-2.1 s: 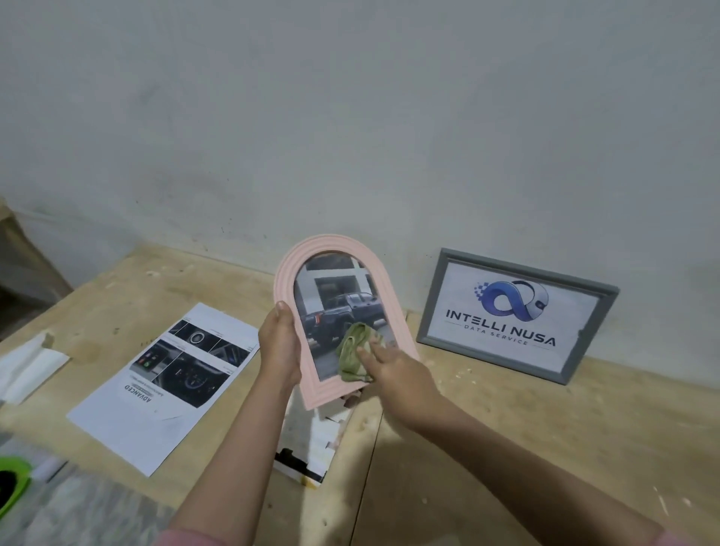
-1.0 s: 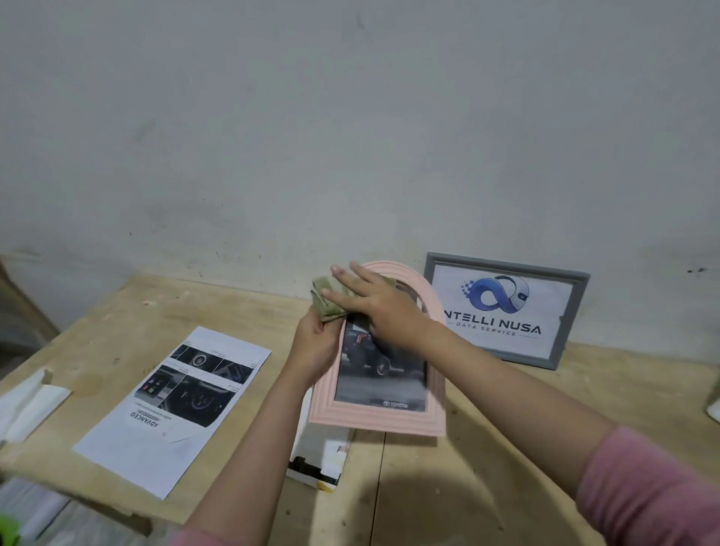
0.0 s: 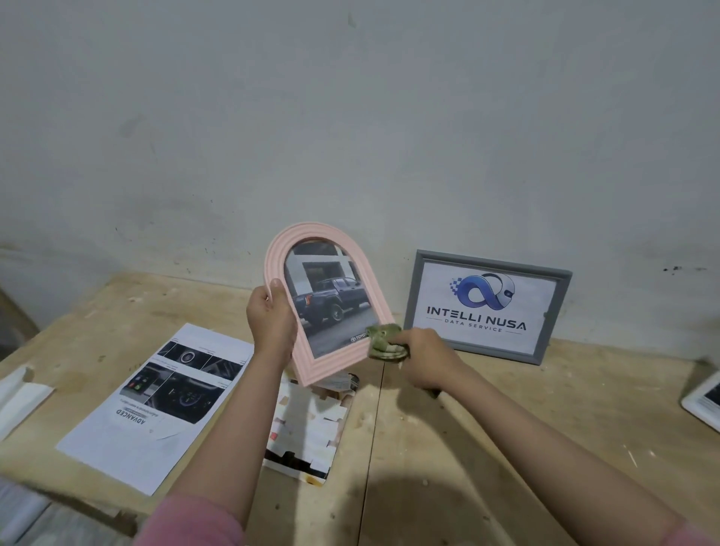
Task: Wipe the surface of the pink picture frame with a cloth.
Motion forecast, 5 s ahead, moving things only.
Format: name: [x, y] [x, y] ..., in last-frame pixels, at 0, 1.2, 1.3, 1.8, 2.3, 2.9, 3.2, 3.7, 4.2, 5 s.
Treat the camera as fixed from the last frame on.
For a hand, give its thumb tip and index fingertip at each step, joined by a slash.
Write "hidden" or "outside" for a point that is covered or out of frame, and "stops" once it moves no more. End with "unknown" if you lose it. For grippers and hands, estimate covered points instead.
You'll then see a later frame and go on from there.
pink arched picture frame: [328, 301] [380, 301] [375, 297] [366, 299] [353, 298] [356, 301] [363, 309] [366, 300] [381, 314] [388, 319]
green striped cloth: [386, 342] [343, 336] [345, 349] [349, 333] [417, 318] [405, 312] [404, 294] [386, 326] [384, 252] [416, 267]
left hand: [272, 280]/[277, 302] [316, 283]/[343, 296] [313, 283]/[334, 294] [307, 281]/[324, 290] [294, 269]/[304, 292] [297, 271]/[311, 289] [311, 277]/[318, 299] [313, 273]/[322, 297] [324, 282]/[326, 308] [342, 280]/[340, 306]
right hand: [406, 360]/[382, 346] [362, 358]/[327, 344] [365, 365]/[336, 358] [376, 346]/[348, 327] [458, 332]/[424, 309] [431, 354]/[411, 308] [432, 316]/[415, 284] [407, 362]/[395, 317] [415, 288]/[395, 250] [451, 299]/[429, 257]

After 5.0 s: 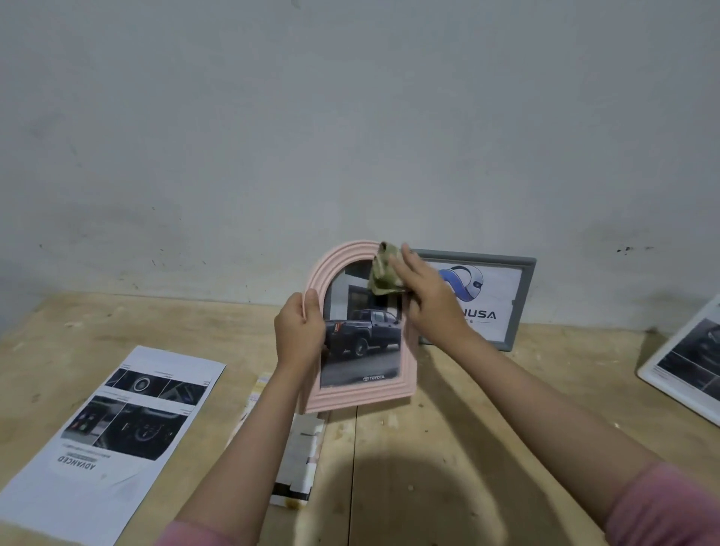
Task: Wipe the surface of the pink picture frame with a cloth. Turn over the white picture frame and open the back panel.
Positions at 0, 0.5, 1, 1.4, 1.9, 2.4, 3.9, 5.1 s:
pink arched picture frame: [360, 326] [339, 319] [381, 340] [319, 305] [264, 327] [276, 320] [614, 324] [596, 303]
green striped cloth: [386, 270] [429, 347] [399, 276] [394, 393] [333, 307] [328, 310] [328, 323] [328, 323]
left hand: [308, 289]/[308, 318] [272, 285]/[278, 315] [319, 297]/[320, 326] [252, 285]/[267, 308] [202, 310]/[211, 337] [212, 314]/[222, 337] [549, 334]/[546, 334] [551, 318]/[540, 315]
right hand: [424, 298]/[398, 257] [451, 351]/[430, 328] [428, 310]/[401, 259] [410, 382]/[387, 372] [343, 312]/[333, 308] [323, 344]/[314, 317] [683, 330]/[673, 319] [622, 323]/[629, 299]

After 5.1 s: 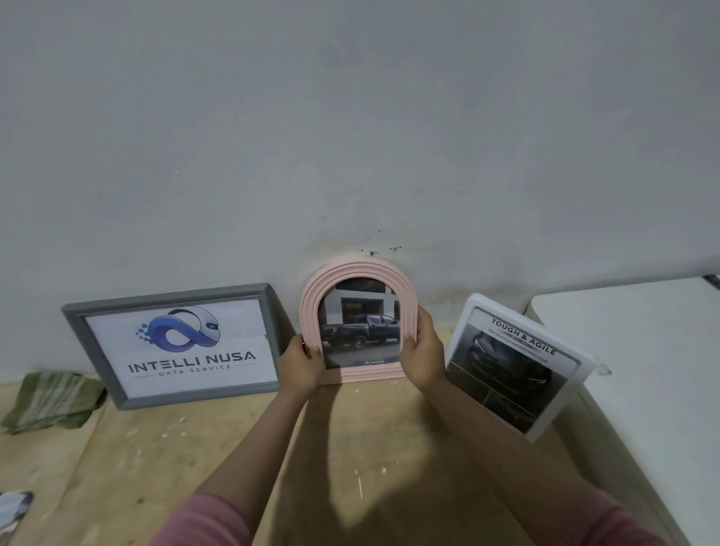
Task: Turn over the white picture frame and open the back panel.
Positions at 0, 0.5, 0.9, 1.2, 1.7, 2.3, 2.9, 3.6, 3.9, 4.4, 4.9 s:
white picture frame: [513, 367] [513, 367] [499, 367] [492, 369] [490, 360] [374, 370] [267, 445] [293, 499] [295, 495] [303, 470] [303, 481]
brown back panel with stand: hidden hidden hidden hidden hidden hidden [239, 475] [279, 516] [286, 507] [297, 479] [299, 487]
dark car photo print: [513, 367] [513, 367] [500, 365] [494, 367] [493, 358] [372, 375] hidden hidden hidden hidden hidden
left hand: [318, 347]/[312, 342] [353, 372]/[328, 374] [455, 352]/[424, 339] [472, 311]/[477, 336] [461, 299]/[490, 329] [294, 323]/[335, 367] [148, 507]/[164, 493] [189, 477]/[199, 481] [189, 472]/[187, 465] [206, 472]/[201, 440] [214, 466]/[212, 443]
right hand: [403, 336]/[411, 304] [417, 357]/[427, 338] [557, 417]/[551, 402] [583, 402]/[562, 398] [569, 389]/[555, 410] [409, 417]/[406, 409] [344, 452]/[345, 445] [367, 461]/[356, 488] [368, 452]/[355, 478] [375, 442]/[363, 464] [375, 444]/[362, 461]

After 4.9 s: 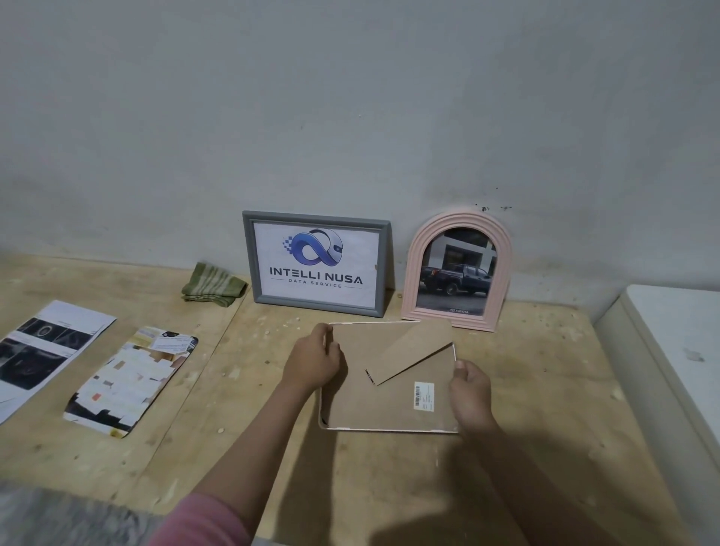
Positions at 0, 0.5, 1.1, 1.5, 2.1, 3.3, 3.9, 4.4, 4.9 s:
white picture frame: [390, 377] [390, 404] [391, 431] [391, 432] [395, 434] stops
brown back panel with stand: [390, 376] [390, 403] [391, 429] [391, 429] [395, 430] [395, 423] [531, 453] [569, 460] [575, 462]
left hand: [333, 341]/[331, 328] [321, 367]/[334, 357] [336, 397]/[338, 384] [329, 387]/[334, 382] [334, 384]/[336, 387] [334, 397]/[333, 379] [474, 430]/[474, 431] [546, 479]/[513, 447] [501, 455]/[481, 433]
right hand: [456, 363]/[443, 374] [461, 391]/[451, 375] [459, 416]/[453, 401] [456, 419]/[450, 404] [456, 404]/[453, 401] [459, 409]/[453, 400] [613, 464]/[613, 443] [608, 488]/[614, 459] [565, 458]/[549, 434]

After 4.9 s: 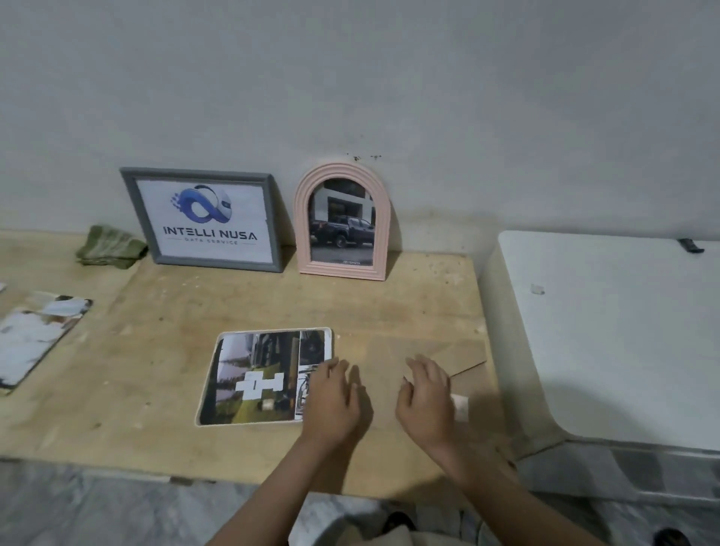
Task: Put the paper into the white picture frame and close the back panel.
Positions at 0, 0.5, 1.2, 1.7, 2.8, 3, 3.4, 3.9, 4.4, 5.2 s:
dark car photo print: [268, 377] [268, 377] [270, 376] [271, 376] [161, 358] [85, 368] outside outside outside outside
white paper with colored patches: [34, 335] [34, 335] [34, 335] [34, 335] [34, 335] [34, 335] [34, 335] [34, 335] [34, 335] [23, 347]
left hand: [353, 383]/[346, 367] [259, 392]/[235, 360] [252, 399]/[231, 348] [224, 368]/[214, 339] [78, 380]/[67, 391] outside outside outside outside outside
right hand: [407, 380]/[405, 364] [287, 376]/[309, 334] [271, 380]/[315, 366] [287, 409]/[309, 361] [188, 311]/[183, 316] [94, 328]/[94, 318] outside outside outside [48, 324]/[70, 307]

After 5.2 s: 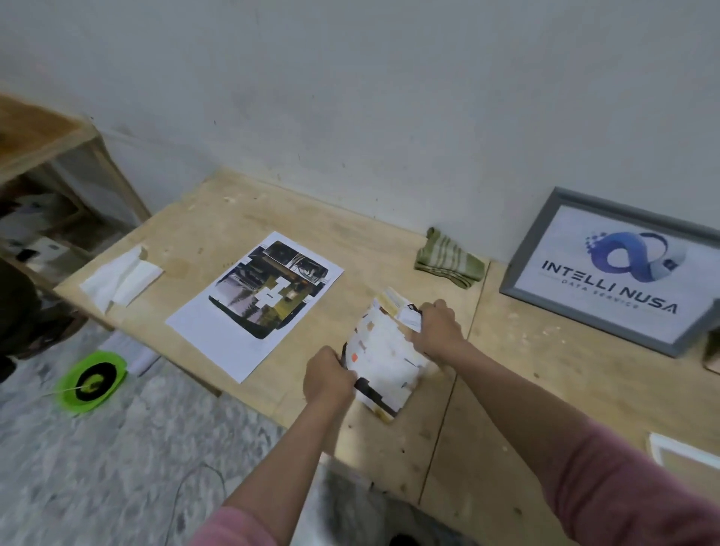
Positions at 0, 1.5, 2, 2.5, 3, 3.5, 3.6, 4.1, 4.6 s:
white paper with colored patches: [388, 355] outside outside outside outside outside stops
left hand: [350, 372]/[338, 368] [671, 495]/[680, 499] outside/[676, 499] outside/[680, 482] outside outside outside outside outside
right hand: [405, 333]/[421, 318] outside outside outside outside outside outside outside outside

